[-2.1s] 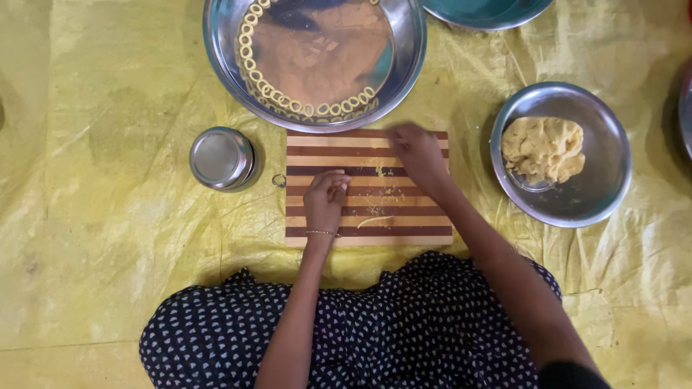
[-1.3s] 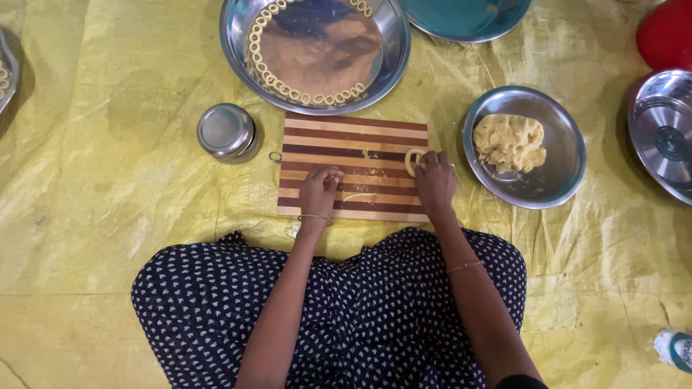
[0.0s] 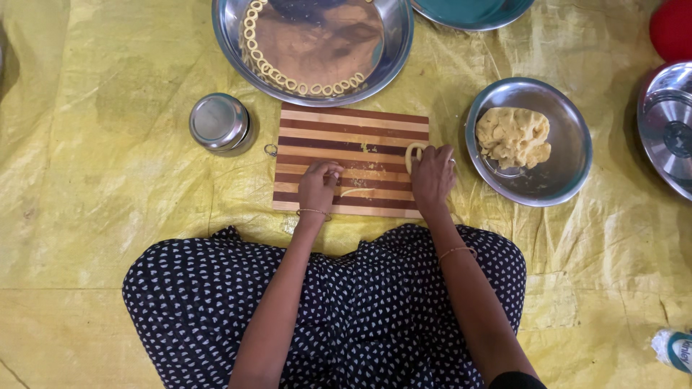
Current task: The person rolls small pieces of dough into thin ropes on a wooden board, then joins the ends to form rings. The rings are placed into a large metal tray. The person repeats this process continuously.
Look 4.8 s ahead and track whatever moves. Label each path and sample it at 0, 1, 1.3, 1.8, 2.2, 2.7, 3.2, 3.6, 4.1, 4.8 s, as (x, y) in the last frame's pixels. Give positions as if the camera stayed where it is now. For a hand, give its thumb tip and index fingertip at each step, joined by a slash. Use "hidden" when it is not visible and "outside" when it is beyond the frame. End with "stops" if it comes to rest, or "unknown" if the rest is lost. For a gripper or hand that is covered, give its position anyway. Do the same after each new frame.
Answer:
left hand: (338, 173)/(342, 171) (338, 173)/(341, 171) (341, 175)/(344, 173) (345, 186)/(348, 181) (345, 182)/(349, 180) (348, 182)/(350, 180) (359, 188)/(358, 182) (351, 184)/(354, 179) (352, 191)/(354, 181) (347, 189)/(352, 179)
right hand: (418, 159)/(429, 157) (362, 199)/(364, 192) (358, 201)/(362, 188) (364, 192)/(370, 189) (362, 200)/(363, 186) (364, 197)/(365, 184) stops

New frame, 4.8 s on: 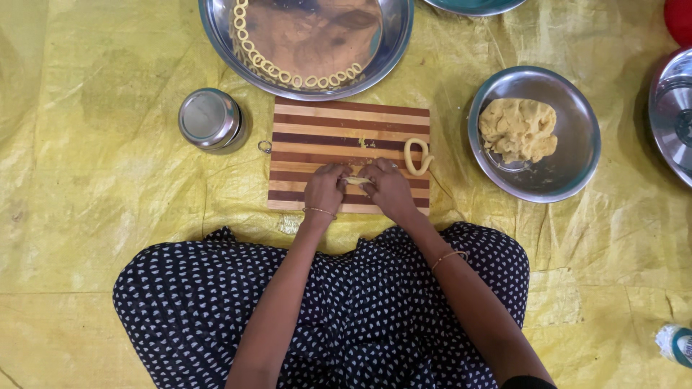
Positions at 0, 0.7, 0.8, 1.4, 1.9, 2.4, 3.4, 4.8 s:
left hand: (343, 181)/(348, 171) (346, 181)/(348, 166) (347, 182)/(348, 166) (341, 178)/(350, 166) (345, 182)/(354, 175) (345, 188)/(356, 181) (338, 186)/(351, 171) (329, 179)/(294, 146)
right hand: (362, 187)/(363, 177) (362, 187)/(363, 177) (361, 187)/(363, 177) (361, 185)/(364, 178) (371, 178)/(368, 175) (374, 171)/(374, 165) (378, 177)/(369, 176) (338, 152)/(362, 128)

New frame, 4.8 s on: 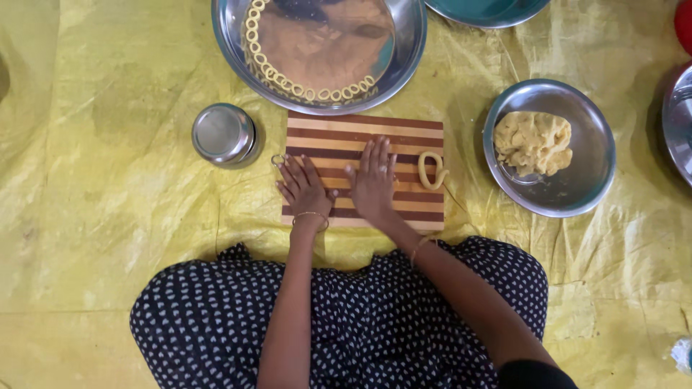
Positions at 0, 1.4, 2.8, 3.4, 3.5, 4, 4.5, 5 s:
thin dough rope: hidden hidden (367, 161) (357, 186) (357, 193) (370, 196) (387, 176) (364, 200)
left hand: (337, 188)/(301, 155) (344, 216)/(299, 159) stops
right hand: (347, 162)/(371, 138) (354, 139)/(375, 114) (369, 112)/(393, 91) (358, 171)/(378, 140) (360, 182)/(379, 152) (362, 183)/(378, 152) (334, 129)/(355, 105) (346, 176)/(363, 146)

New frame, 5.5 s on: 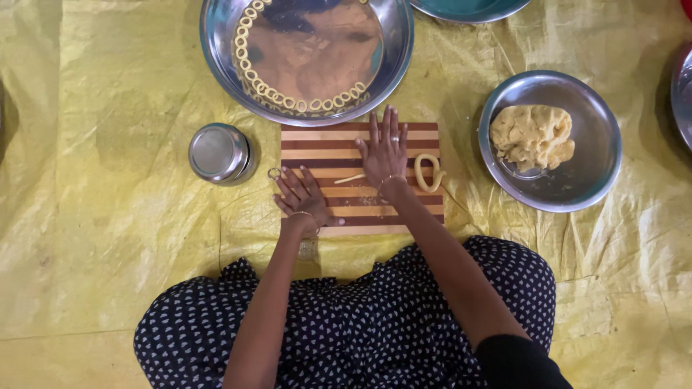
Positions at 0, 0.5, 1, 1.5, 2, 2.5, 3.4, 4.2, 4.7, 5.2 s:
thin dough rope: (361, 177) (358, 200) (365, 193) (365, 203) (367, 184) (363, 209) (372, 212) (369, 203) (366, 197) (372, 187)
left hand: (345, 220)/(300, 165) (346, 221)/(300, 165) (346, 220)/(301, 166) (346, 222)/(301, 167) (345, 224)/(301, 168) (348, 225)/(301, 171) (346, 224)/(301, 170) (346, 225)/(300, 170) (345, 222)/(299, 169) (334, 180)/(301, 149)
right hand: (356, 134)/(374, 105) (349, 181)/(361, 149) (341, 150)/(358, 120) (368, 170)/(386, 145) (366, 127)/(386, 98) (356, 193)/(360, 160) (342, 197)/(351, 163) (331, 179)/(341, 147) (351, 175)/(368, 143) (381, 214)/(395, 186)

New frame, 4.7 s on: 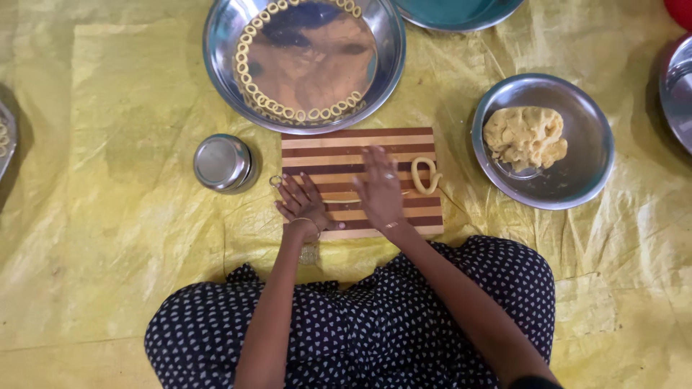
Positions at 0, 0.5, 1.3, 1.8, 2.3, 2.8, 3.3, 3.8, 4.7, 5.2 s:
thin dough rope: (365, 199) (371, 188) (367, 179) (360, 184) (360, 189) (362, 193) (353, 196) (357, 200) (351, 190) (341, 199)
left hand: (346, 225)/(301, 174) (335, 184)/(303, 155) (288, 173)/(287, 162) (293, 171)/(293, 162) (381, 307)/(402, 303) outside (359, 278)/(370, 255) (319, 184)/(322, 179) (336, 213)/(340, 210) (330, 197)/(332, 192)
right hand: (351, 178)/(366, 147) (380, 214)/(393, 187) (303, 212)/(319, 173) (296, 227)/(309, 186) (297, 228)/(308, 191) (297, 230)/(308, 191) (344, 207)/(345, 196) (345, 198)/(345, 198) (357, 187)/(353, 181) (341, 204)/(341, 188)

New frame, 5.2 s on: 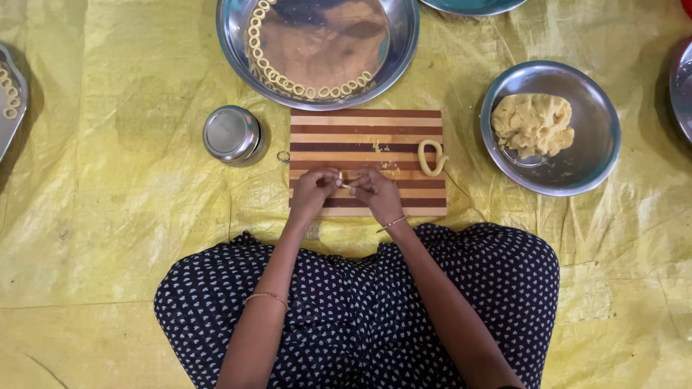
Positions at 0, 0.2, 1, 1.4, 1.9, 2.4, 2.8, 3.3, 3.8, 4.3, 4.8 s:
small dough ring: hidden hidden (348, 181) (350, 181) (339, 178) (327, 167) (347, 179) (350, 178) (349, 178) (353, 180) (354, 182)
left hand: (339, 183)/(342, 178) (343, 186)/(344, 180) (345, 186)/(347, 182) (345, 185)/(347, 179) (336, 181)/(339, 177) (319, 168)/(323, 169) (339, 180)/(343, 180) (346, 185)/(344, 178) (347, 184)/(348, 179) (348, 182)/(352, 183) (353, 187)/(354, 184)
right hand: (350, 190)/(351, 174) (351, 189)/(353, 170) (357, 188)/(358, 171) (357, 186)/(360, 169) (355, 185)/(356, 171) (344, 203)/(329, 190) (353, 180)/(352, 168) (355, 180)/(354, 170) (350, 184)/(350, 174) (356, 182)/(354, 172) (356, 184)/(351, 172)

